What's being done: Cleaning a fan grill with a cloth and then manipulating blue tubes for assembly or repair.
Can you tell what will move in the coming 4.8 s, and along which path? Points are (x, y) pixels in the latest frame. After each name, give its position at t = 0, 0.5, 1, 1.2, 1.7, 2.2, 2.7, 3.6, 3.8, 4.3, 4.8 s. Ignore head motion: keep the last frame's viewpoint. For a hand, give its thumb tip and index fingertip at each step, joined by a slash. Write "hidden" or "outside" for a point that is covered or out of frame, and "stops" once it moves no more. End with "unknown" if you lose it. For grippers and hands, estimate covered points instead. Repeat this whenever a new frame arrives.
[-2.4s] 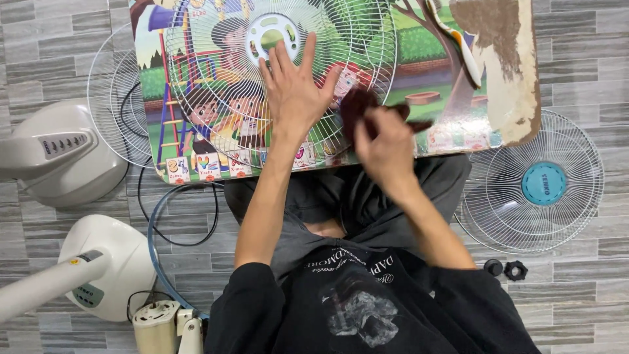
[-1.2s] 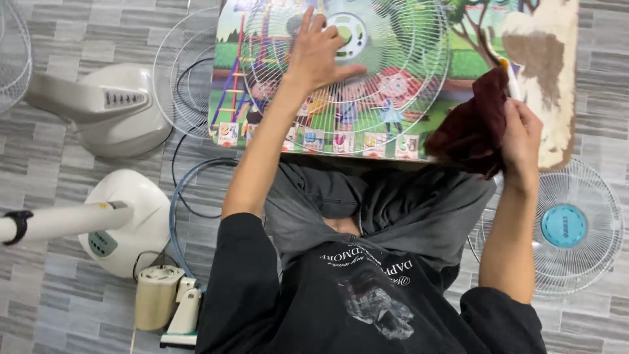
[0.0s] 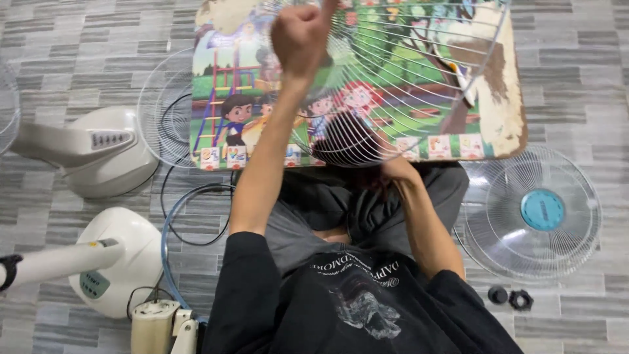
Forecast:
white wire fan grill: (378, 44) (307, 36) (249, 66) (273, 73) (420, 109) outside (561, 230) (528, 224) stops
dark maroon cloth: (346, 143) (394, 108) (376, 115) stops
left hand: outside/(314, 42) outside/(234, 40) (144, 56)/(165, 66) (149, 89)/(159, 95) (310, 125)/(300, 123) (309, 187)/(303, 201) (327, 231)/(318, 237) (315, 232)/(318, 236) (289, 236)/(289, 243) (226, 232)/(231, 232) (248, 226)/(238, 224)
right hand: (394, 153)/(383, 143) (409, 98)/(418, 68) (380, 157)/(359, 145) (380, 174)/(371, 151) (499, 203)/(513, 177) (553, 293)/(560, 287) (501, 280)/(504, 279) (522, 279)/(526, 288) (487, 247)/(514, 255) (433, 219)/(458, 211) (435, 215)/(464, 212)

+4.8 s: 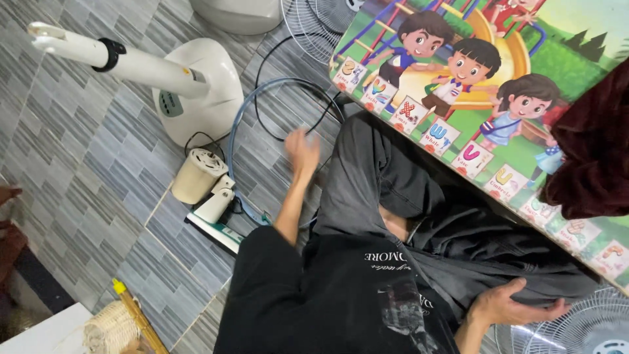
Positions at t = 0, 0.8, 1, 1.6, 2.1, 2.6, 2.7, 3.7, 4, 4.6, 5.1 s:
dark maroon cloth: (595, 148) (595, 148) (595, 148) (595, 148) (595, 148) (595, 148) (595, 148) outside outside (535, 152) (534, 102)
blue plastic fan rim ring: (285, 152) (278, 170) (281, 167) (284, 166) (250, 201) (223, 186) (220, 193) hidden hidden hidden hidden
left hand: (315, 139)/(308, 131) (254, 232)/(268, 230) (261, 224)/(277, 223) (264, 214)/(278, 216) (240, 223)/(257, 228) (182, 237)/(208, 241) (173, 242)/(199, 245) (167, 250)/(228, 238) (248, 184)/(320, 176) (372, 244)/(419, 224) (428, 261)/(443, 258)
right hand: (527, 280)/(565, 303) (515, 288)/(558, 306) (520, 289)/(565, 308) (530, 292)/(576, 318) (528, 287)/(577, 315) (514, 292)/(563, 316) (519, 296)/(571, 323) outside outside (588, 150)/(613, 169) (628, 66)/(594, 91)

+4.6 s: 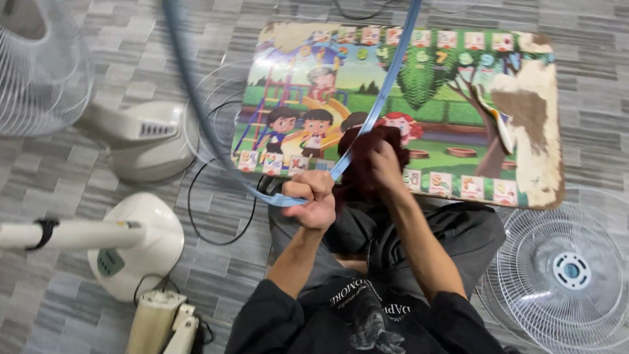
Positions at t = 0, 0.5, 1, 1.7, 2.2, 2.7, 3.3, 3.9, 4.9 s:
dark maroon cloth: (369, 157) (364, 139) (364, 124) (372, 137) (383, 131) (376, 132) (390, 135) (386, 127) (385, 136)
blue plastic fan rim ring: (290, 84) (332, 76) (437, 74) (353, 63) (345, 80) (299, 75) (343, 82) (326, 84) (348, 65)
left hand: (280, 213)/(308, 201) (301, 198)/(323, 208) (393, 183)/(387, 170) (347, 175)/(355, 180) (324, 189)/(339, 205) (376, 173)/(389, 164) (363, 181)/(357, 190) (335, 186)/(342, 207) (371, 140)/(365, 168)
right hand: (372, 140)/(385, 143) (374, 107)/(373, 121) (371, 112)/(370, 112) (373, 107)/(372, 112) (398, 94)/(395, 102) (382, 112)/(376, 122) (410, 103)/(398, 109) (408, 93)/(405, 89) (389, 106)/(387, 108)

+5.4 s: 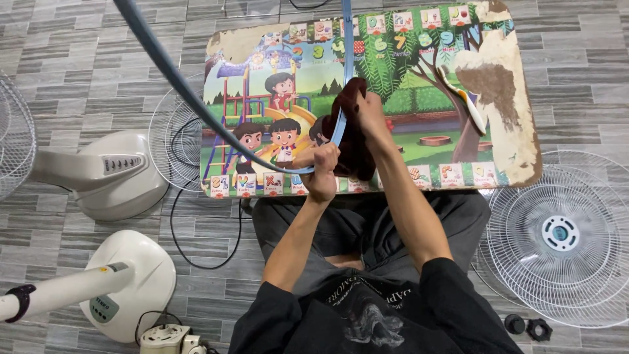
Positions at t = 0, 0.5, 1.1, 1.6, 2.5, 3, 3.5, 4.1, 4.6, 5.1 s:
dark maroon cloth: (350, 128) (350, 126) (356, 125) (355, 114) (357, 116) (352, 122) (354, 120) (355, 120) (350, 129) (354, 116)
blue plastic fan rim ring: (260, 69) (275, 71) (321, 49) (339, 53) (309, 59) (325, 75) (263, 65) (346, 57) (324, 58) (310, 72)
left hand: (319, 155)/(324, 176) (316, 161)/(322, 188) (352, 129)/(351, 150) (329, 165)/(344, 178) (305, 171)/(326, 192) (313, 184)/(325, 209) (346, 168)/(346, 162) (337, 153)/(333, 187) (312, 152)/(317, 185) (349, 192)/(336, 181)
right hand: (348, 85)/(347, 108) (357, 87)/(352, 94) (356, 93)/(357, 97) (369, 66)/(367, 78) (368, 67)/(368, 72) (362, 75)/(362, 84) (366, 81)/(355, 97) (362, 74)/(350, 95) (350, 103)/(351, 98) (369, 76)/(359, 89)

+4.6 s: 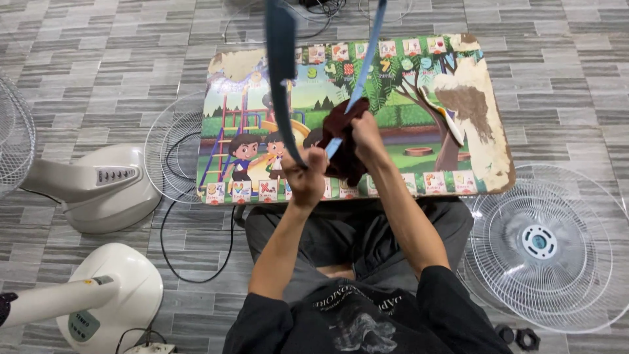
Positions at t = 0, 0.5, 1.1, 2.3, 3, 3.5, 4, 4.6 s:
dark maroon cloth: (344, 138) (348, 125) (340, 126) (339, 126) (355, 133) (348, 123) (346, 138) (346, 122)
blue plastic fan rim ring: (322, 69) (310, 79) (366, 74) (371, 88) (274, 67) (323, 78) (287, 71) (361, 64)
left hand: (314, 145)/(317, 178) (349, 177)/(336, 170) (365, 163)/(353, 174) (354, 197)/(342, 207) (333, 156)/(333, 174) (347, 176)/(336, 194) (321, 167)/(321, 190) (377, 159)/(371, 155)
right hand: (344, 113)/(345, 109) (361, 89)/(352, 100) (356, 107)/(353, 104) (356, 86)/(356, 96) (370, 91)/(364, 113) (356, 78)/(353, 84) (347, 114)/(346, 119) (356, 96)/(356, 107)

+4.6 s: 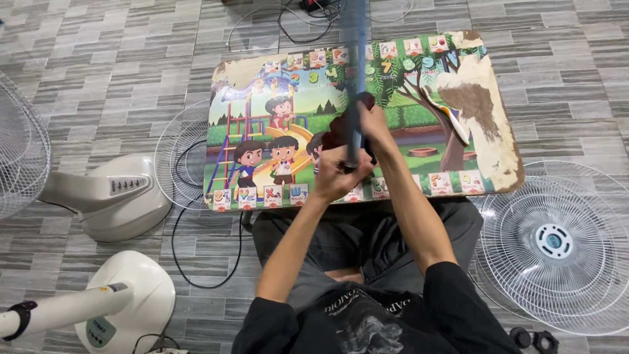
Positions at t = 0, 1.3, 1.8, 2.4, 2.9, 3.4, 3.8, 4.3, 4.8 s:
dark maroon cloth: (346, 130) (352, 136) (353, 137) (351, 137) (351, 139) (346, 137) (349, 137) (345, 143) (349, 143)
blue plastic fan rim ring: (356, 74) (313, 78) (343, 90) (330, 90) (293, 76) (295, 74) (307, 90) (283, 88) (313, 92)
left hand: (374, 165)/(367, 162) (321, 162)/(326, 191) (337, 183)/(338, 208) (325, 176)/(325, 210) (321, 152)/(326, 158) (328, 155)/(337, 183) (338, 170)/(334, 202) (316, 168)/(321, 193) (310, 180)/(312, 218)
right hand: (354, 104)/(355, 115) (360, 104)/(360, 108) (373, 82)/(368, 95) (373, 89)/(373, 101) (349, 113)/(351, 112) (350, 112)/(349, 115) (348, 89)/(349, 102) (347, 116)/(349, 115) (349, 100)/(351, 115)

